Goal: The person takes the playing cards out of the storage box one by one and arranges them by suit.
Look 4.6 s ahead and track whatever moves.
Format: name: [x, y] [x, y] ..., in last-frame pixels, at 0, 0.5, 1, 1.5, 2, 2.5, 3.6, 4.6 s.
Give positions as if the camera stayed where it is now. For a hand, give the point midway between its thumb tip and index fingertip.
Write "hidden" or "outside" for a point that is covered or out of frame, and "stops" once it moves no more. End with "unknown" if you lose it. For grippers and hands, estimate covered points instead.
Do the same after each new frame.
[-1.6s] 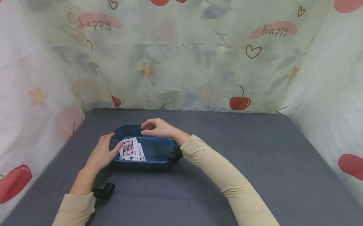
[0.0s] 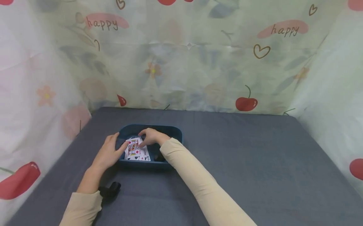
king of diamonds card: [134, 148] [133, 149] [132, 146] [139, 134] [164, 123] [194, 121] [197, 126] [197, 127]
right hand: [140, 140] [141, 143] [143, 138] [148, 124] [169, 114] [199, 113] [200, 119] [191, 119]

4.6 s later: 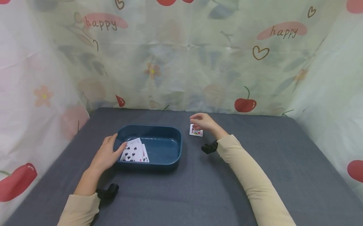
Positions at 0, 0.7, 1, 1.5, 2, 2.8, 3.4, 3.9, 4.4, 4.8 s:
seven of spades card: [131, 151] [131, 151] [131, 151] [131, 151] [131, 151] [131, 151] [131, 152] [133, 153] [133, 149] [145, 140]
right hand: [191, 119] [153, 124] [145, 127] [139, 137] [139, 143] [140, 147] [140, 147] [142, 148] [140, 139] [149, 127]

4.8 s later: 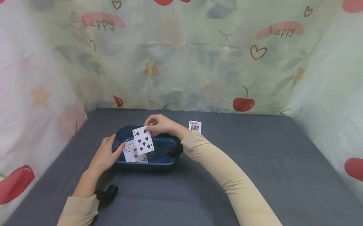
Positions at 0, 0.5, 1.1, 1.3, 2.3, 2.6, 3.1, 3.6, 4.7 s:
seven of spades card: [143, 140] [164, 131] [194, 128] [199, 128] [214, 128] [214, 128] stops
right hand: [147, 128] [166, 118] [197, 119] [202, 120] [219, 122] [218, 122] [216, 122] [216, 121] [165, 122]

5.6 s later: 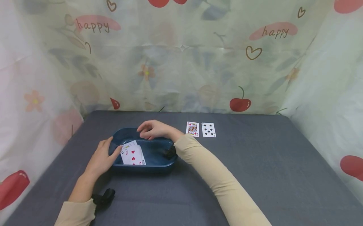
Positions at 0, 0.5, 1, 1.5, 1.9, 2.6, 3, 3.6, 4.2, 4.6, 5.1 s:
three of hearts card: [133, 156] [133, 156] [133, 156] [133, 156] [134, 156] [136, 153] [143, 141] [158, 132] [181, 130] [200, 128] [220, 126]
right hand: [141, 133] [137, 139] [136, 143] [137, 150] [139, 151] [141, 142] [147, 130] [162, 122] [184, 120] [201, 120] [222, 119]

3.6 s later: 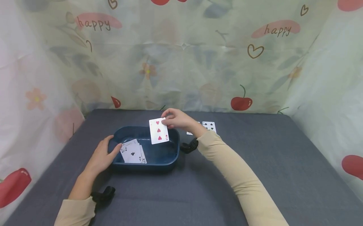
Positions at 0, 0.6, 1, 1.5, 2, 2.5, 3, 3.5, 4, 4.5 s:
three of hearts card: [159, 131] [182, 129] [201, 127] [221, 125] [227, 127] stops
right hand: [163, 120] [185, 119] [202, 119] [223, 118] [230, 120] [229, 121] [229, 122] [228, 119] [203, 118] [178, 120]

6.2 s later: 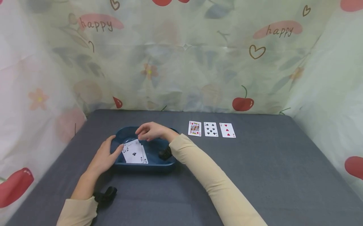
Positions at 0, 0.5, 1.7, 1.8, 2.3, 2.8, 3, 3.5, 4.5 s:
ace of clubs card: [134, 154] [134, 154] [133, 153] [133, 153] [136, 148] [143, 140] [150, 133] [174, 127] [217, 123]
right hand: [140, 135] [137, 141] [139, 145] [139, 144] [141, 138] [147, 128] [154, 122] [178, 116] [220, 115]

